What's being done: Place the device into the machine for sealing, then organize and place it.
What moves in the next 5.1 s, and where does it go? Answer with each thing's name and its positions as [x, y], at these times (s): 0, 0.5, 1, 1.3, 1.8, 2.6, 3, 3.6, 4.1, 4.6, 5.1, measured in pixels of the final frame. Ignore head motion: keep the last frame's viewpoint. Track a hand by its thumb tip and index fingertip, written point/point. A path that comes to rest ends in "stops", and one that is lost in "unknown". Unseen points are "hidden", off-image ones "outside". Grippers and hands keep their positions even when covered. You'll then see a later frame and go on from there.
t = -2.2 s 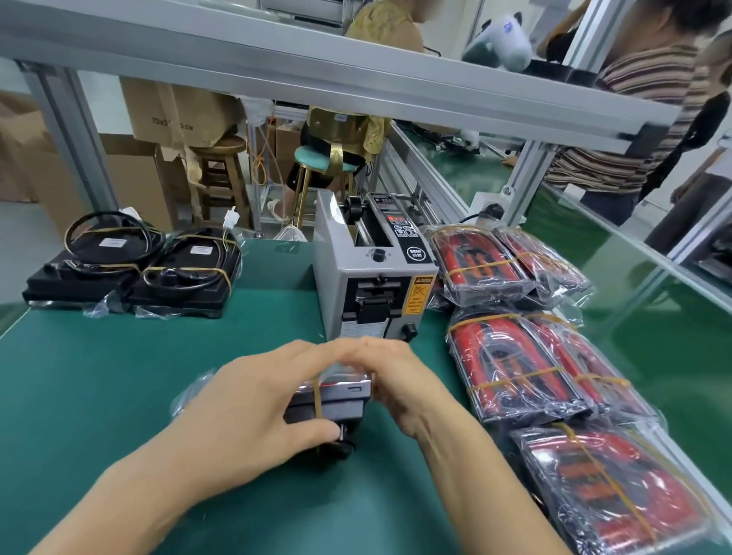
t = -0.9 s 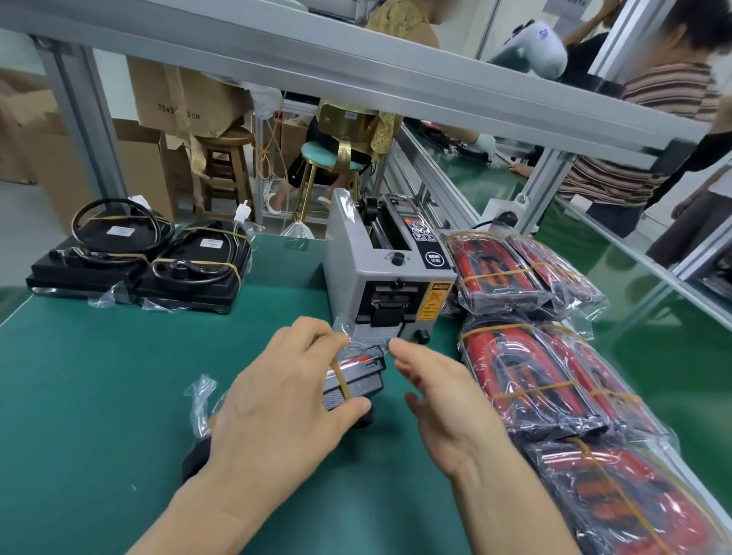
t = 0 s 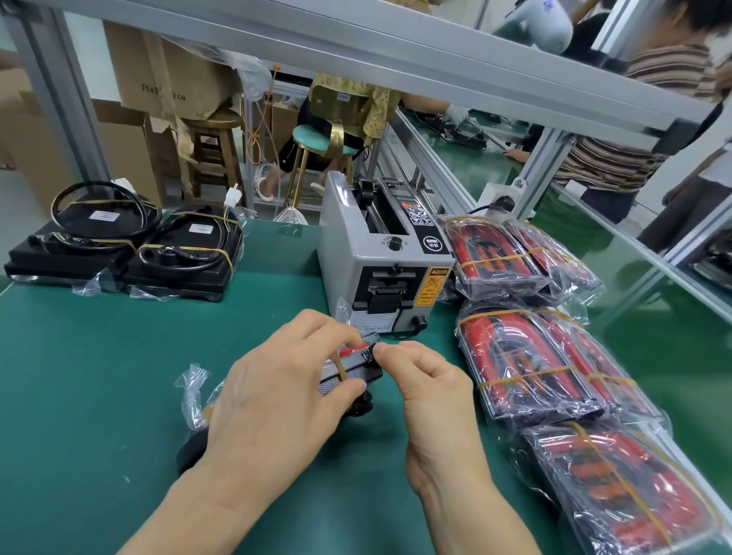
left hand: [366, 386]/[363, 350] [365, 384]/[360, 353] [368, 388]/[359, 355] [366, 362]/[368, 342] [354, 361]/[350, 378] [352, 389]/[356, 340] [350, 387]/[354, 343] [349, 389]/[362, 364] [324, 423]/[367, 352] [296, 373]/[299, 298] [322, 352]/[316, 284]
right hand: [370, 351]/[368, 364] [373, 351]/[365, 355] [372, 352]/[361, 357] [368, 356]/[353, 366] [355, 347]/[360, 342] [364, 341]/[376, 362] [362, 340]/[373, 366] [395, 327]/[420, 306] [373, 354]/[373, 342] [370, 389]/[364, 301] [337, 287]/[352, 315]

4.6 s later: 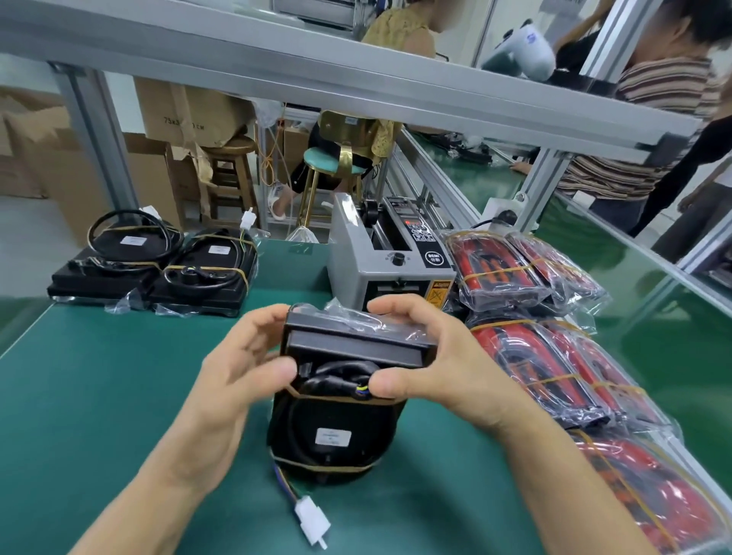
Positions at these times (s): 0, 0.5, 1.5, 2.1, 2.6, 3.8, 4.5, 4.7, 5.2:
black rubber-banded device with white connector: [339, 398] [325, 381] [299, 338] [308, 342] [309, 338] [314, 345] [310, 337] [313, 371] [324, 389]
left hand: [304, 378]/[307, 311] [328, 359]/[321, 298] [300, 338]/[278, 289] [317, 359]/[299, 313] [327, 357]/[312, 298] [327, 349]/[330, 316] [296, 341]/[298, 301] [261, 344]/[259, 316] [305, 399]/[310, 346]
right hand: [372, 393]/[366, 313] [341, 300]/[355, 326] [410, 300]/[407, 298] [398, 300]/[411, 305] [339, 316]/[332, 325] [334, 324]/[329, 334] [335, 304]/[356, 277] [332, 382]/[332, 328] [340, 412]/[328, 354]

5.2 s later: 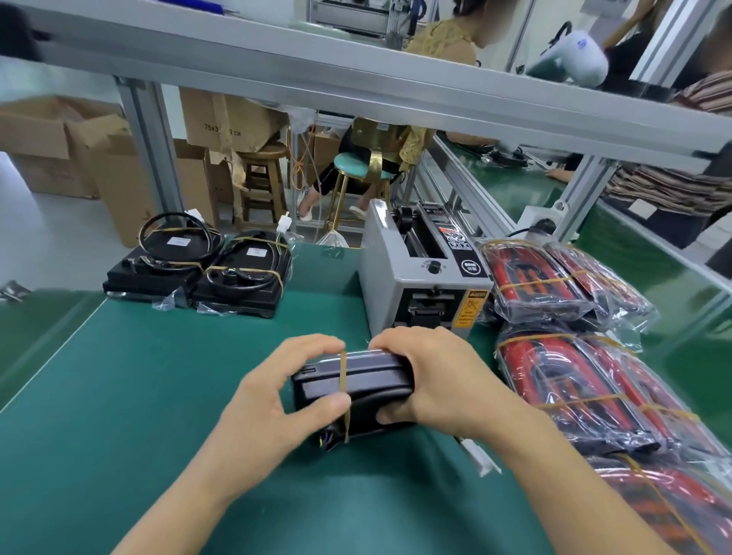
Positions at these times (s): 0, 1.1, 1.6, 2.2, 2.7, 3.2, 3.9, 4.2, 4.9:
black rubber-banded device with white connector: [360, 395] [377, 391] [376, 392] [341, 414] stops
left hand: [344, 403]/[349, 351] [309, 387]/[320, 347] [308, 390]/[313, 342] [321, 422]/[325, 383] stops
right hand: [375, 418]/[364, 359] [433, 304]/[436, 306] [440, 302]/[438, 313] [329, 389]/[325, 401] [332, 405]/[325, 411] [335, 395]/[326, 412] [338, 398]/[330, 410] [339, 397]/[328, 399] [337, 404]/[328, 403]

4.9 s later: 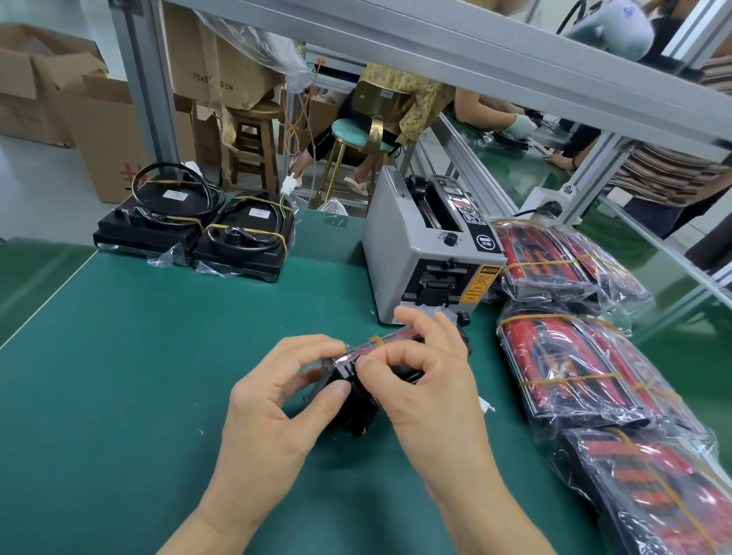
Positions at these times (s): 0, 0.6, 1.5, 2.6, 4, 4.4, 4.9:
black rubber-banded device with white connector: [364, 380] [363, 378] [376, 372] [395, 369] [396, 389] [394, 388] [393, 394]
left hand: [347, 388]/[352, 352] [346, 387]/[349, 352] [349, 390]/[353, 356] [339, 383]/[346, 342] [412, 337]/[395, 357] [366, 350]/[387, 339] [393, 320]/[405, 319]
right hand: [359, 368]/[351, 367] [368, 361]/[354, 370] [364, 367]/[387, 329] [432, 378]/[455, 301] [425, 354]/[427, 343] [429, 358]/[428, 349] [422, 345]/[416, 355]

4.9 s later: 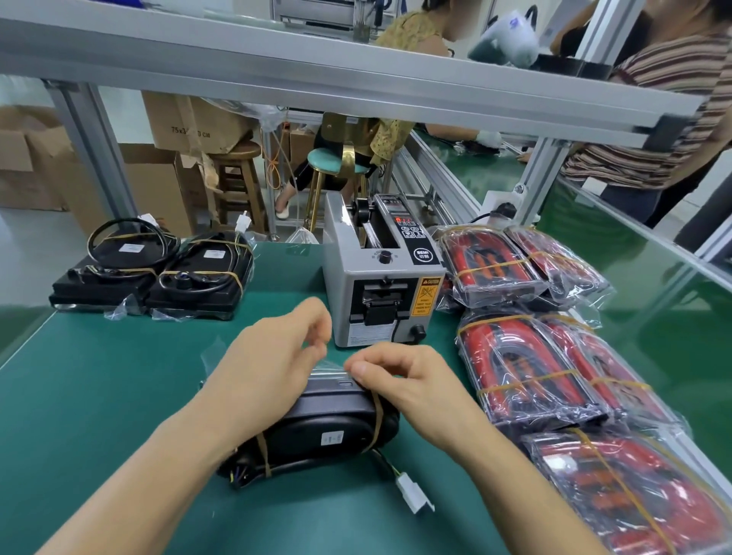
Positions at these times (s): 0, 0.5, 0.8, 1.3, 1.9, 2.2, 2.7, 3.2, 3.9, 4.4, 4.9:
black rubber-banded device with white connector: [320, 421] [310, 370] [302, 364] [306, 370] stops
left hand: [319, 346]/[327, 344] [328, 383]/[322, 332] [319, 368]/[307, 320] [327, 379]/[308, 327] [329, 388]/[313, 338] [329, 397]/[300, 356] [323, 415]/[318, 368] [322, 399]/[312, 359] [323, 397]/[306, 364] [320, 397]/[302, 364] [319, 399]/[296, 365]
right hand: [350, 367]/[344, 379] [398, 291]/[394, 292] [390, 294]/[392, 295] [372, 305]/[370, 314] [333, 347]/[325, 348] [324, 351]/[318, 353] [324, 350]/[315, 354] [324, 341]/[335, 322] [327, 347]/[327, 356] [333, 344]/[337, 358] [329, 341]/[345, 360]

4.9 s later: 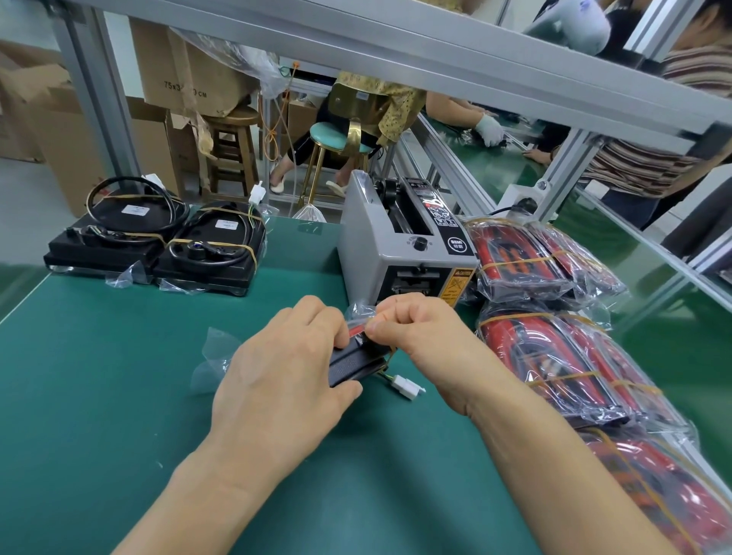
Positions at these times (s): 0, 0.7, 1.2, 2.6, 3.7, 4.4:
black rubber-banded device with white connector: [347, 360] [347, 359] [347, 355] [299, 361] [296, 250] [299, 251]
left hand: [358, 389]/[340, 353] [354, 391]/[357, 349] [346, 379]/[367, 317] [283, 361]/[264, 276] [275, 280]/[279, 238] [286, 268]/[277, 245]
right hand: [366, 329]/[380, 349] [374, 318]/[382, 300] [381, 313]/[376, 297] [360, 319]/[337, 311] [316, 258]/[324, 258] [295, 287]/[327, 277]

